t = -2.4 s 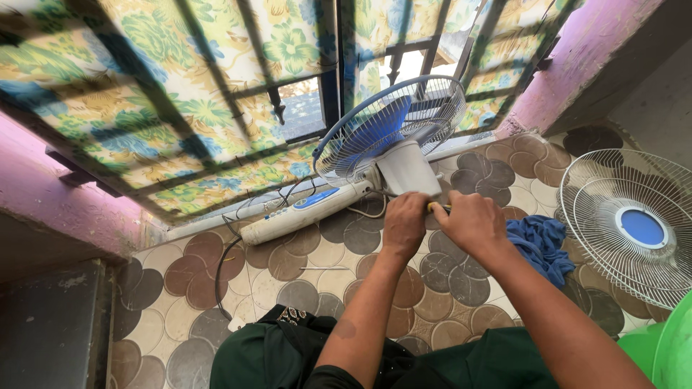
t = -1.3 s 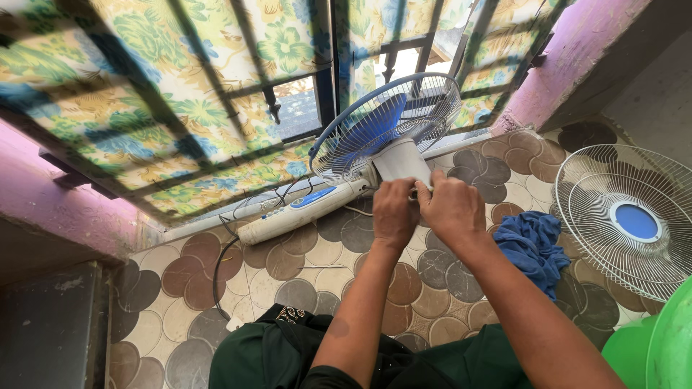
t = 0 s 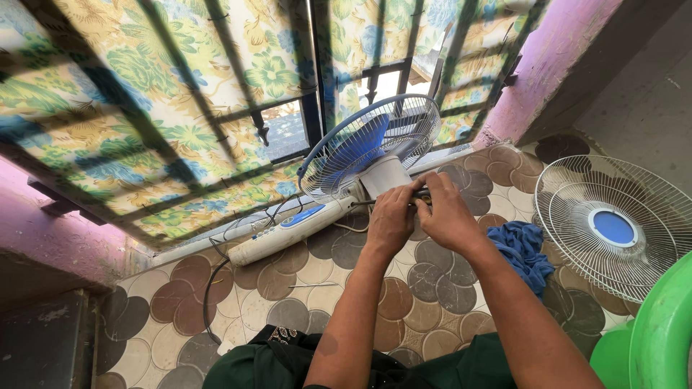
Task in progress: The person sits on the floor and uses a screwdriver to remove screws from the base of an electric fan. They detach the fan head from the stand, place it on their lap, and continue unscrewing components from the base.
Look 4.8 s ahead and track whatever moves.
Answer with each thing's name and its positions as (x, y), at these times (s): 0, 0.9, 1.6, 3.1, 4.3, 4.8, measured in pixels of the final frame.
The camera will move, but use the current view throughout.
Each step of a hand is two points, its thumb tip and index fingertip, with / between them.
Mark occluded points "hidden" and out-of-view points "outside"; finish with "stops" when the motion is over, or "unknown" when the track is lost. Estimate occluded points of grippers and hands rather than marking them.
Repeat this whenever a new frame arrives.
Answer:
screwdriver with black and yellow handle: (417, 196) (414, 208) (418, 224) (409, 220) (418, 237) (407, 247)
left hand: (413, 208)/(418, 184) (426, 221)/(425, 200) (422, 232)/(427, 219) (397, 224)/(406, 206) (351, 234)/(341, 209) (340, 219)/(337, 199)
right hand: (415, 200)/(420, 182) (425, 216)/(430, 201) (434, 234)/(434, 225) (424, 230)/(412, 213) (433, 246)/(441, 249) (418, 260)/(417, 255)

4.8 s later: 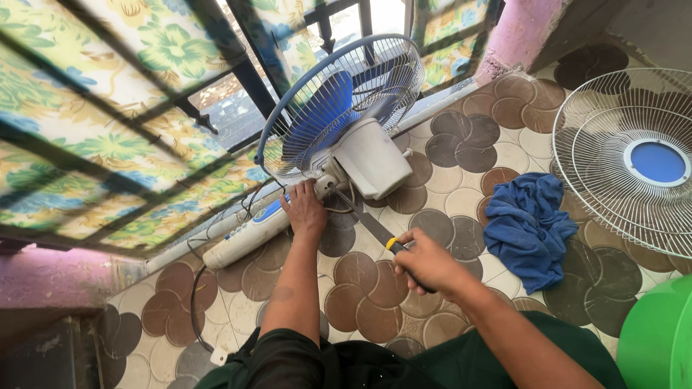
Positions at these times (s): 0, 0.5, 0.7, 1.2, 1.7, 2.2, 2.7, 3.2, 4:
screwdriver with black and yellow handle: (385, 238) (368, 240) (380, 229) (357, 226) (374, 226) (343, 240) (341, 211) (348, 203) (349, 191)
left hand: (320, 201)/(313, 179) (315, 200)/(317, 180) (316, 201)/(317, 180) (315, 200)/(316, 180) (316, 201)/(316, 179) (321, 204)/(318, 178) (353, 214)/(359, 197) (367, 209)/(367, 181) (359, 193)/(359, 179)
right hand: (397, 255)/(399, 244) (385, 274)/(373, 245) (390, 252)/(406, 233) (375, 240)/(370, 222) (384, 243)/(384, 228) (338, 276)/(319, 253) (318, 222)/(325, 186) (361, 219)/(356, 194) (364, 201)/(349, 182)

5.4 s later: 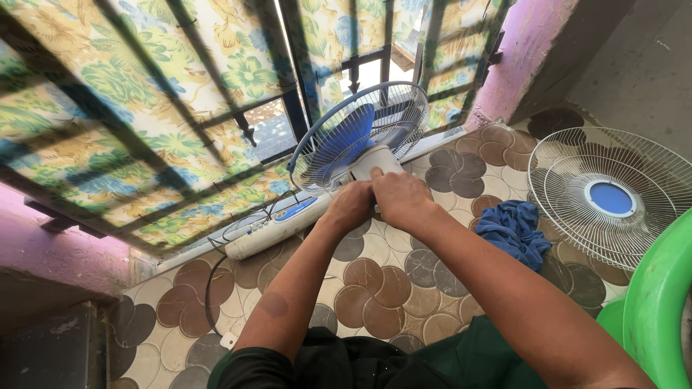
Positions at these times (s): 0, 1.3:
screwdriver with black and yellow handle: (374, 194) (356, 191)
left hand: (376, 205)/(382, 196) (365, 203)/(367, 186)
right hand: (378, 211)/(383, 182) (364, 200)/(366, 180)

